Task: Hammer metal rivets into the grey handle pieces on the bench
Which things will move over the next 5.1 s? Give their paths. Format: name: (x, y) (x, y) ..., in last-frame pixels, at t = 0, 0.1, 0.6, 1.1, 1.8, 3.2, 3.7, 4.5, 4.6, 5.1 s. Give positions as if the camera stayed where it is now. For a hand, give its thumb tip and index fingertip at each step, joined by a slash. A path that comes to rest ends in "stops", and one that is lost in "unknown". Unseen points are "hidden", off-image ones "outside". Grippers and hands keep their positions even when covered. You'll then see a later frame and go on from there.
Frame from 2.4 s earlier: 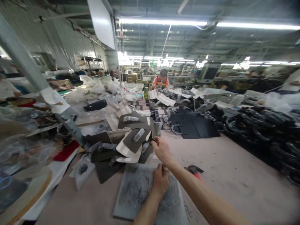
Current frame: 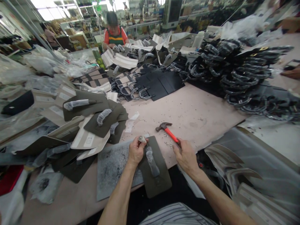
red-handled claw hammer: (172, 136) (173, 137) (171, 141) (164, 139) (168, 132) (173, 136) (173, 136) (171, 138) (170, 133) (192, 102)
metal rivet setting punch: (142, 140) (142, 140) (143, 140) (145, 143) (146, 143) (133, 139) (137, 138) (142, 139) stops
grey panel with wrapped handle: (154, 166) (154, 166) (154, 166) (154, 166) (154, 166) (152, 159) (152, 164) stops
left hand: (145, 141)/(146, 139) (146, 141)/(146, 139) (146, 142)/(148, 141) (147, 144)/(149, 143) (148, 144)/(150, 142) (138, 140)/(136, 138) (142, 139)/(141, 137) (145, 141)/(146, 139) stops
right hand: (174, 146)/(176, 140) (177, 145)/(179, 140) (169, 143)/(169, 144) (169, 143)/(174, 146) (170, 140)/(172, 144) (150, 151)/(150, 148) (152, 152)/(151, 146) (170, 141)/(170, 144) (170, 136)/(170, 142) (185, 127)/(185, 132)

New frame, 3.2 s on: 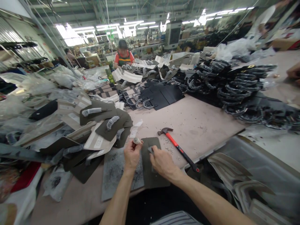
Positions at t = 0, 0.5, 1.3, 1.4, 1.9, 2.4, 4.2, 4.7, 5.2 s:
red-handled claw hammer: (174, 142) (174, 142) (172, 143) (170, 137) (182, 109) (166, 138) (173, 142) stops
metal rivet setting punch: (137, 141) (141, 142) (145, 143) (146, 143) (146, 143) (146, 144) hidden (130, 148) (127, 148)
grey panel with wrapped handle: (112, 124) (112, 124) (112, 124) (112, 124) (112, 124) (112, 124) (109, 126) (113, 121) (153, 170)
left hand: (141, 142)/(140, 141) (145, 142)/(144, 141) (147, 144)/(148, 143) stops
right hand: (152, 153)/(152, 150) (154, 153)/(153, 149) (170, 145)/(171, 148) (170, 140)/(170, 145) (178, 127)/(179, 132) (171, 144)/(173, 147) (105, 139)/(100, 131) (119, 121)/(120, 119) (151, 158)/(150, 151)

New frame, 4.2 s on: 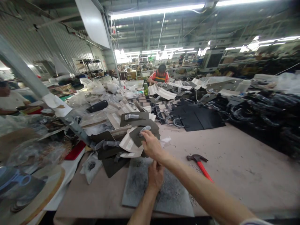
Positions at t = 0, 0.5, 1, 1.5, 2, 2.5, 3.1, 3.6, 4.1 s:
red-handled claw hammer: (204, 171) (204, 171) (204, 171) (204, 171) (204, 171) (212, 176) (220, 155) (204, 173) (209, 174)
metal rivet setting punch: hidden (158, 161) (157, 160) (173, 161) (174, 163) (177, 166) (177, 167) (177, 167) (174, 164)
grey panel with wrapped handle: (144, 133) (148, 129) (180, 198) (181, 196) (183, 197) (184, 199) (184, 199) (184, 199) hidden
right hand: (143, 144)/(139, 135) (156, 131)/(156, 129) (181, 182)/(180, 174) (179, 189)/(177, 186) (181, 186)/(178, 180) (209, 186)/(210, 186) (226, 172)/(230, 180) (211, 185)/(214, 193) unknown

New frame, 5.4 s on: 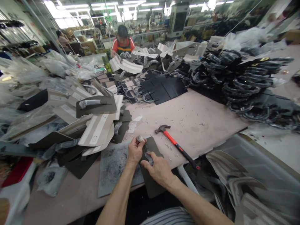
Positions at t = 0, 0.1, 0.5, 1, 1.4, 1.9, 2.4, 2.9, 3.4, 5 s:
red-handled claw hammer: (172, 140) (172, 140) (172, 140) (172, 140) (172, 140) (172, 140) (172, 140) (172, 141) (160, 141) hidden
metal rivet setting punch: (140, 139) (140, 140) (139, 139) (137, 139) (139, 140) (141, 140) (141, 141) (144, 144) (144, 144) (128, 151)
grey panel with wrapped handle: (152, 166) (153, 166) (154, 166) (154, 167) (153, 166) (152, 167) (153, 168) (152, 171) (152, 171) (157, 139)
left hand: (144, 140)/(143, 139) (144, 140)/(143, 139) (144, 140)/(142, 138) (141, 139)/(140, 139) (144, 141)/(143, 140) (145, 142)/(145, 141) (146, 143)/(146, 142) (145, 146)/(148, 144) (146, 146)/(148, 144) (130, 152)/(129, 149)
right hand: (143, 161)/(148, 154) (143, 162)/(147, 154) (157, 149)/(156, 145) (151, 142)/(151, 146) (163, 151)/(162, 147) (159, 158)/(158, 156) (162, 154)/(161, 152) (172, 147)/(173, 148) (169, 146)/(174, 150) (163, 135)/(161, 136)

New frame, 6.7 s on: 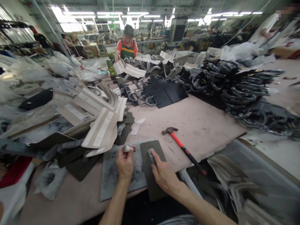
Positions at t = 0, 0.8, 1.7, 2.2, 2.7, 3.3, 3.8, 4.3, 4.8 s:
red-handled claw hammer: (178, 141) (178, 141) (177, 143) (171, 143) (169, 147) (180, 145) stops
metal rivet setting punch: (127, 149) (148, 143) (152, 143) (152, 144) (152, 147) (152, 146) (131, 132) (144, 140) (145, 143)
grey panel with wrapped handle: (155, 169) (156, 169) (158, 171) (158, 171) (158, 171) (158, 171) (154, 162) (160, 162) (158, 168)
left hand: (133, 148)/(130, 146) (153, 144)/(152, 144) (153, 147)/(155, 146) (153, 148)/(155, 147) (153, 149)/(155, 148) (153, 148)/(155, 147) (139, 134)/(137, 132) (149, 142)/(149, 141) (149, 144)/(147, 142)
right hand: (154, 164)/(152, 150) (157, 171)/(154, 163) (180, 150)/(181, 148) (179, 149)/(181, 153) (178, 152)/(180, 155) (168, 164)/(159, 156) (159, 159)/(158, 157) (157, 161)/(154, 151) (158, 157)/(156, 151)

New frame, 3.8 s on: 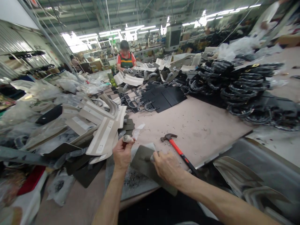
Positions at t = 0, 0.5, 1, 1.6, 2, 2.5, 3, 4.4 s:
red-handled claw hammer: (177, 149) (177, 149) (177, 149) (177, 149) (170, 140) (185, 122) (172, 148) (168, 157)
metal rivet setting punch: (127, 139) (142, 146) (143, 149) (144, 149) (147, 150) (147, 151) (147, 152) (124, 166)
grey panel with wrapped handle: (153, 167) (159, 168) (157, 174) (158, 175) (158, 175) (158, 175) (158, 175) hidden
left hand: (135, 141)/(133, 139) (147, 148)/(147, 147) (147, 150)/(146, 148) (148, 151)/(149, 149) (149, 153)/(150, 151) (149, 154)/(151, 152) (149, 154)/(151, 152) (128, 166)/(130, 166)
right hand: (155, 164)/(156, 163) (155, 166)/(151, 157) (155, 163)/(154, 157) (179, 157)/(180, 156) (171, 150)/(173, 155) (172, 141)/(174, 145) (174, 152)/(177, 155) (116, 160)/(113, 158)

